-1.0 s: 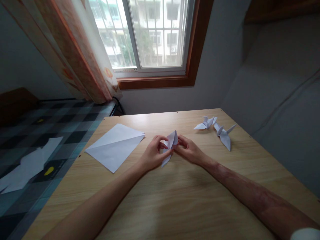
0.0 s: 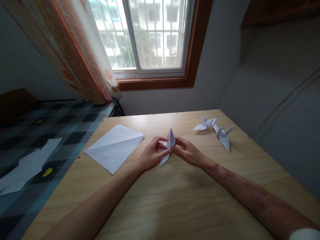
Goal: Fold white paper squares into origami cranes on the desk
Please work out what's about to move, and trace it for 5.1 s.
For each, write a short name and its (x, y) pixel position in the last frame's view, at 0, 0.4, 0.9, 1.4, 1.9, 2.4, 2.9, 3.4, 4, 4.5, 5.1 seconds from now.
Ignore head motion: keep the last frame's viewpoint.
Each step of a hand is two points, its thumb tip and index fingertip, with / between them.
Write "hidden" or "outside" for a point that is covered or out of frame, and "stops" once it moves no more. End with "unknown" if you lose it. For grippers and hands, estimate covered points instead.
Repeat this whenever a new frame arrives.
left hand: (172, 151)/(169, 143) (171, 151)/(169, 142) (172, 151)/(170, 142) (171, 150)/(170, 142) (172, 150)/(170, 142) (168, 151)/(171, 144) (167, 149)/(168, 146) (167, 148)/(167, 148) (170, 149)/(170, 149) (171, 150)/(167, 140) (166, 146)/(163, 140)
right hand: (172, 148)/(167, 140) (172, 148)/(167, 140) (171, 150)/(167, 140) (171, 148)/(167, 139) (172, 147)/(167, 139) (172, 148)/(167, 141) (170, 149)/(167, 141) (173, 145)/(172, 137) (174, 146)/(171, 142) (173, 146)/(170, 146) (176, 144)/(176, 146)

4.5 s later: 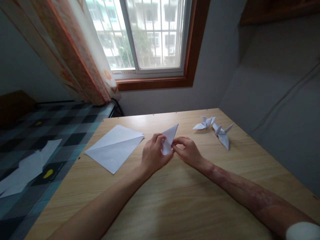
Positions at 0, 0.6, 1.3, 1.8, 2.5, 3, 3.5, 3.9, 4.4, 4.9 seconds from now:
partly folded white origami paper: (170, 139) (171, 140) (172, 143) (171, 145) (171, 144) (169, 144) (171, 143) (168, 145) (170, 151) (168, 156)
left hand: (170, 149)/(166, 140) (166, 145)/(163, 140) (169, 146)/(165, 144) (164, 143)/(164, 140) (161, 143)/(166, 139) (164, 150)/(166, 137) (161, 146)/(167, 137) (168, 143)/(163, 139) (170, 144)/(170, 144) (169, 142)/(167, 148)
right hand: (172, 145)/(170, 145) (175, 143)/(175, 145) (172, 144)/(174, 140) (176, 143)/(177, 140) (180, 142)/(174, 138) (180, 145)/(171, 139) (182, 145)/(173, 141) (180, 143)/(174, 139) (173, 143)/(173, 139) (171, 145)/(172, 149)

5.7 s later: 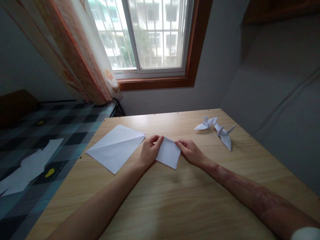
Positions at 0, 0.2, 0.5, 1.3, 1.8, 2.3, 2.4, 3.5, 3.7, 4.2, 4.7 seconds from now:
partly folded white origami paper: (169, 153) (168, 152) (168, 153) (170, 151) (168, 147) (170, 145) (171, 147) (175, 145) (177, 149) (176, 146) (176, 144)
left hand: (165, 137)/(164, 144) (163, 136)/(160, 144) (164, 137)/(163, 142) (172, 145)/(170, 148) (168, 140)/(167, 146) (166, 138)/(164, 148) (167, 139)/(165, 148) (166, 138)/(161, 146) (168, 139)/(163, 148) (174, 152)/(175, 149) (173, 150)/(174, 147)
right hand: (175, 142)/(180, 152) (175, 141)/(178, 152) (174, 144)/(176, 151) (174, 143)/(173, 146) (174, 143)/(174, 147) (178, 137)/(178, 145) (177, 139)/(175, 144) (180, 136)/(178, 138) stops

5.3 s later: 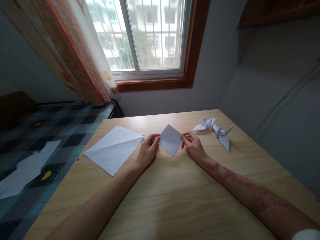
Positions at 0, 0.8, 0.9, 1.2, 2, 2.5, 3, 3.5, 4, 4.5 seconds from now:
partly folded white origami paper: (170, 140) (170, 143) (171, 144) (170, 143) (170, 147) stops
left hand: (161, 137)/(161, 137) (162, 138)/(161, 140) (165, 141)/(162, 146) (165, 142)/(162, 149) (162, 140)/(162, 142) (161, 140)/(161, 142) (164, 142)/(164, 143) (161, 141)/(162, 142) (159, 140)/(160, 141) (161, 144)/(161, 143)
right hand: (180, 136)/(181, 137) (181, 135)/(180, 138) (180, 135)/(180, 139) (175, 140)/(179, 136) (174, 143)/(176, 136) (177, 140)/(175, 138) (176, 141)/(175, 139) (175, 144)/(176, 141) (173, 145)/(178, 143) (176, 145)/(178, 146)

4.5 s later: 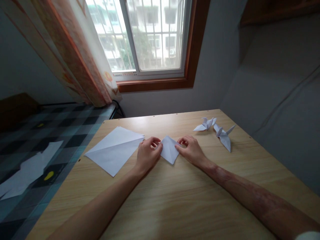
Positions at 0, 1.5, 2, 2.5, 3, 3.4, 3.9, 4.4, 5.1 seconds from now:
left hand: (162, 144)/(162, 143) (165, 150)/(166, 143) stops
right hand: (176, 145)/(178, 146) (174, 154)/(165, 152) (176, 152)/(166, 144) (175, 154)/(165, 146) (175, 155)/(165, 146) (175, 156)/(165, 146) (175, 156)/(165, 148) (176, 157)/(166, 148) (176, 154)/(166, 148)

